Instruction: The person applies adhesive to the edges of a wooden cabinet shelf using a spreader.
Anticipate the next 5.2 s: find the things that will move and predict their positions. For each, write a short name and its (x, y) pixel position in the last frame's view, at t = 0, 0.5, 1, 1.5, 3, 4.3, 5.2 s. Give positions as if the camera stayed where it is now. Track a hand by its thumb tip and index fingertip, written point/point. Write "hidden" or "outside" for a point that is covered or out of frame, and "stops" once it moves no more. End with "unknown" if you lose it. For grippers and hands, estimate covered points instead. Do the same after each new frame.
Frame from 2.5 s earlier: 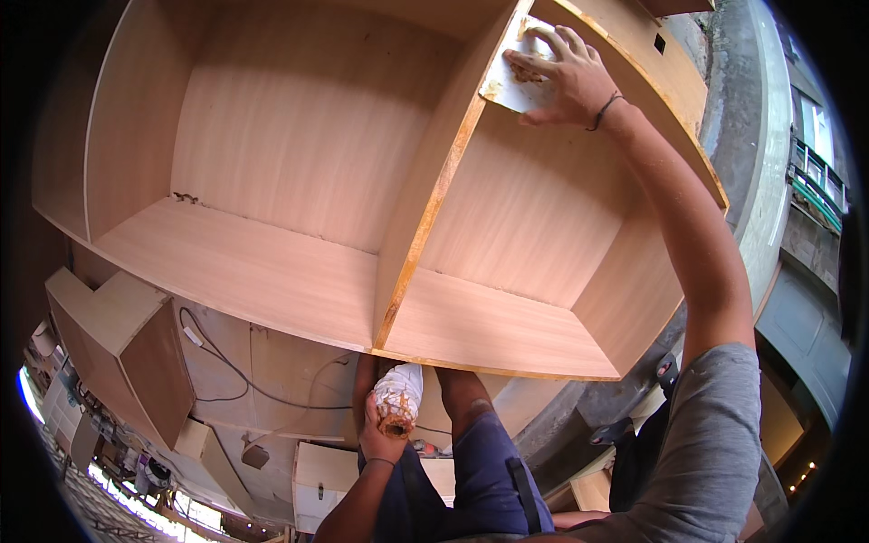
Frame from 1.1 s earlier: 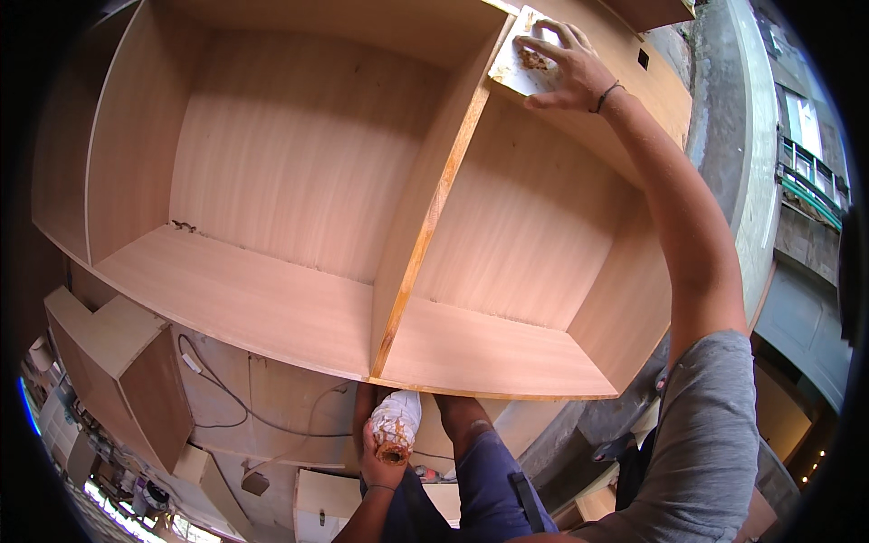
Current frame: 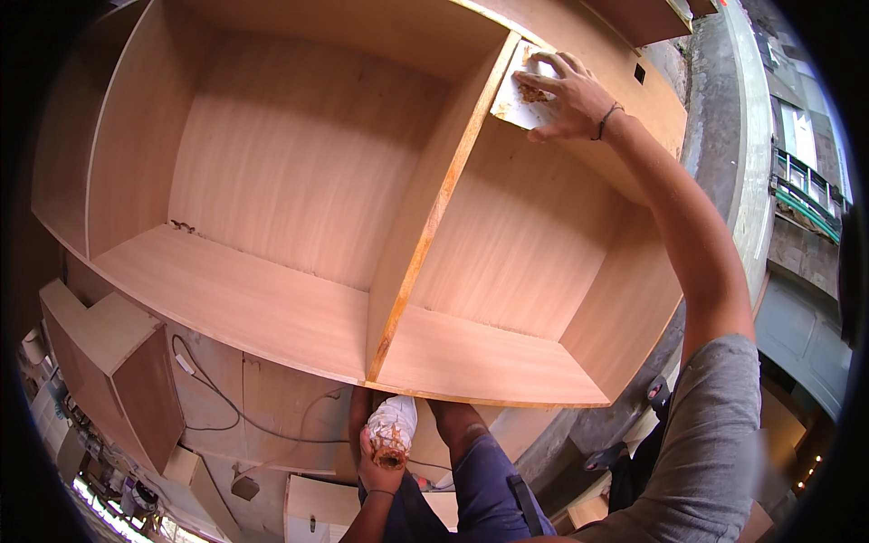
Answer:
white glue spreader: (530, 87) (564, 189) outside outside outside hidden hidden
glue bottle wrapped in white: (391, 430) (371, 436) outside hidden hidden outside outside
left hand: (407, 456)/(367, 427) (389, 463)/(340, 438) unknown
right hand: (542, 134)/(516, 76) (558, 237)/(565, 168) (718, 524)/(655, 541) outside unknown

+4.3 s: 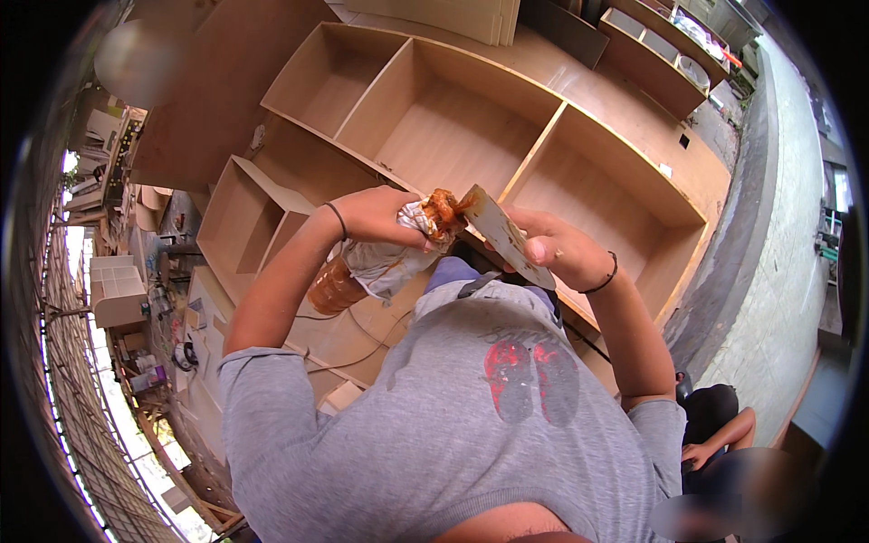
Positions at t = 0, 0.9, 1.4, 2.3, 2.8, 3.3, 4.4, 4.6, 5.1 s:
white glue spreader: (505, 238) (567, 219) (586, 141) (578, 126) (576, 122) (576, 121) (592, 111) (584, 141) (546, 229)
glue bottle wrapped in white: (384, 255) (450, 228) (406, 279) (415, 312) (415, 313) (415, 313) (411, 300) (407, 294) (395, 271)
left hand: (427, 250)/(417, 223) (456, 241)/(452, 201) (403, 292)/(380, 278) (414, 322)/(391, 311) (414, 324)/(389, 314) (416, 324)/(391, 314) (410, 310)/(387, 300) (408, 304)/(384, 291) (393, 283)/(374, 263)
right hand: (520, 250)/(474, 211) (639, 213)/(544, 193) (596, 146)/(581, 130) (581, 147)/(573, 120) (581, 141)/(572, 117) (580, 142)/(572, 118) (617, 105)/(590, 96) (618, 138)/(582, 122) (579, 245)/(547, 212)

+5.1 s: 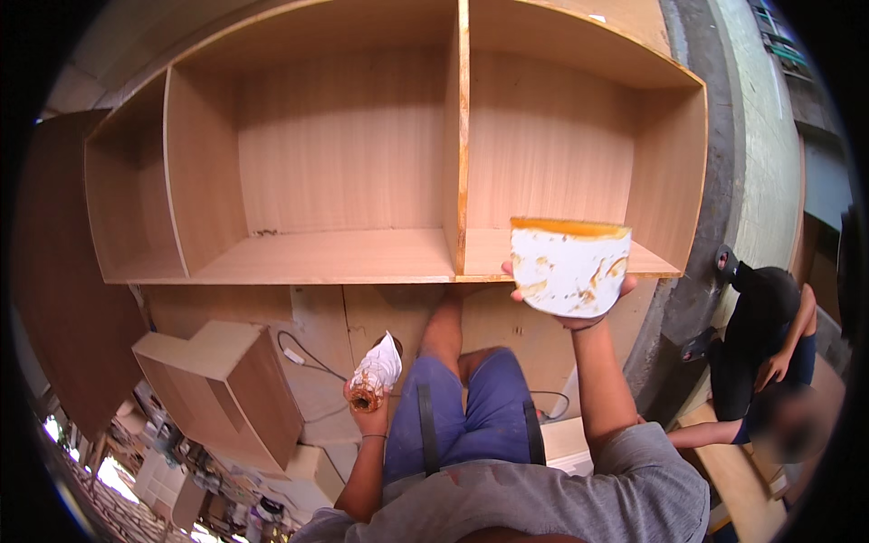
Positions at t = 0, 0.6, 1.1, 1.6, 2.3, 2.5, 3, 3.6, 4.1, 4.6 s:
white glue spreader: (570, 265) (471, 315) (445, 286) (442, 297) (410, 285) (411, 309) (529, 279) (520, 21) (515, 9) (518, 17)
glue bottle wrapped in white: (376, 371) (304, 404) (278, 401) (275, 394) (277, 394) (280, 391) (291, 381) (352, 409) (376, 407) (371, 402)
left hand: (386, 389)/(348, 379) (318, 422)/(283, 404) (283, 420)/(255, 399) (280, 413)/(254, 389) (281, 413)/(254, 389) (284, 409)/(258, 386) (300, 397)/(272, 383) (364, 425)/(327, 415) (393, 430)/(352, 411) (384, 424)/(345, 405)
right hand: (643, 281)/(547, 220) (442, 339)/(482, 296) (410, 297)/(452, 275) (404, 308)/(445, 286) (376, 293)/(415, 272) (378, 321)/(413, 299) (495, 311)/(533, 268) (504, 30)/(540, 25) (500, 16)/(530, 24) (512, 25)/(531, 26)

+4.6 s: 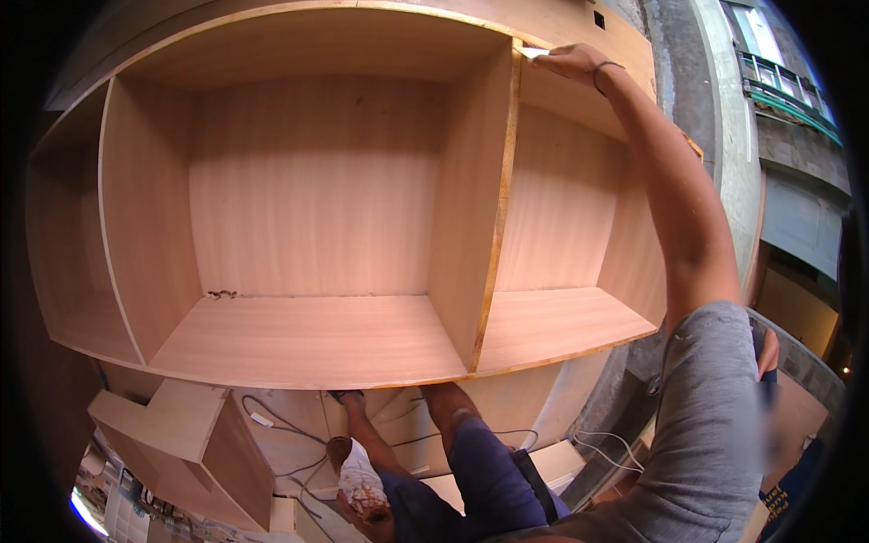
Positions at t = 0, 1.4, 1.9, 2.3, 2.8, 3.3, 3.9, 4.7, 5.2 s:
white glue spreader: (538, 54) (589, 361) (450, 381) (446, 361) (440, 358) (446, 360) (433, 383) (405, 376) (408, 371)
glue bottle wrapped in white: (361, 483) (331, 451) (310, 449) (309, 453) (300, 457) (296, 454) (292, 454) (281, 450) (276, 446)
left hand: (378, 501)/(338, 492) (341, 483)/(306, 451) (304, 476)/(293, 444) (306, 482)/(296, 450) (296, 481)/(288, 449) (292, 479)/(281, 444) (287, 480)/(278, 444) (271, 474)/(264, 437) (266, 468)/(259, 431)
right hand: (532, 66)/(547, 65) (646, 380)/(591, 322) (413, 398)/(453, 370) (411, 379)/(447, 351) (405, 372)/(442, 348) (411, 378)/(448, 351) (400, 397)/(435, 371) (370, 391)/(406, 367) (372, 384)/(408, 361)

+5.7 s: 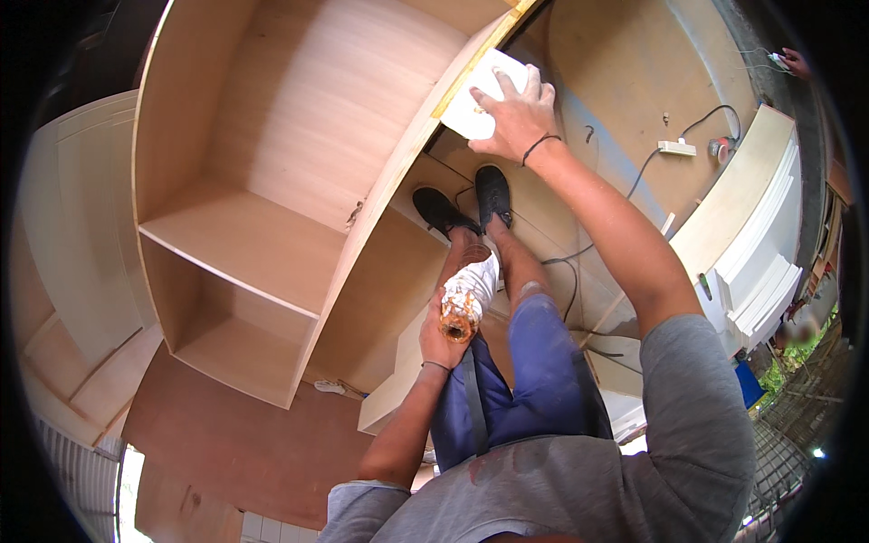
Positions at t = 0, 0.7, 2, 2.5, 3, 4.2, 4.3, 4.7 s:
white glue spreader: (485, 96) (509, 131) (538, 156) (520, 156) (508, 145) (533, 154) (519, 162) (506, 169)
glue bottle wrapped in white: (467, 292) (458, 303) (452, 304) (445, 303) (440, 307) (447, 302) stops
left hand: (474, 325)/(440, 291) (465, 330)/(434, 300) (451, 339)/(433, 292) (443, 338)/(429, 293) (444, 341)/(423, 300) (452, 336)/(432, 298) stops
right hand: (483, 146)/(481, 97) (496, 171)/(498, 125) (522, 185)/(538, 139) (499, 192)/(513, 139) (494, 178)/(495, 138) (524, 188)/(525, 149) (508, 197)/(511, 157) (494, 202)/(495, 165)

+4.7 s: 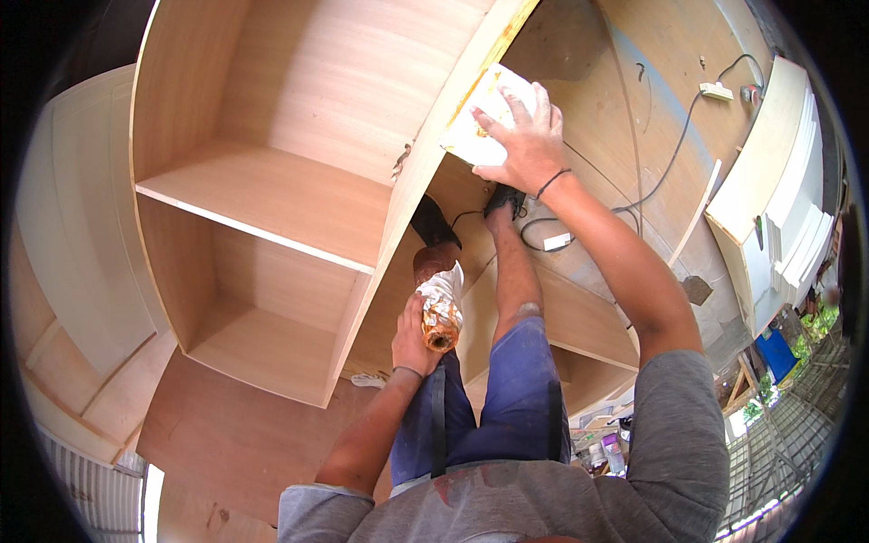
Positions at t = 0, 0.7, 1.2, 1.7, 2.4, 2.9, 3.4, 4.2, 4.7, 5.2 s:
white glue spreader: (490, 118) (503, 136) (486, 149) (504, 150) (456, 173) (472, 159) (495, 165) (451, 186) (462, 183) (438, 214)
glue bottle wrapped in white: (440, 299) (437, 296) (444, 296) (444, 296) (434, 312) (432, 313) (428, 314) (432, 314) stops
left hand: (449, 340)/(419, 296) (450, 338)/(417, 295) (456, 338)/(422, 294) (457, 335)/(423, 293) (446, 350)/(414, 311) (442, 345)/(411, 308) (440, 348)/(408, 310) (444, 346)/(410, 310) stops
right hand: (481, 167)/(472, 115) (493, 188)/(490, 130) (478, 197)/(470, 147) (494, 201)/(488, 145) (449, 220)/(438, 173) (468, 208)/(459, 154) (483, 215)/(479, 158) (444, 235)/(434, 182) (457, 234)/(449, 177) (432, 254)/(420, 212)

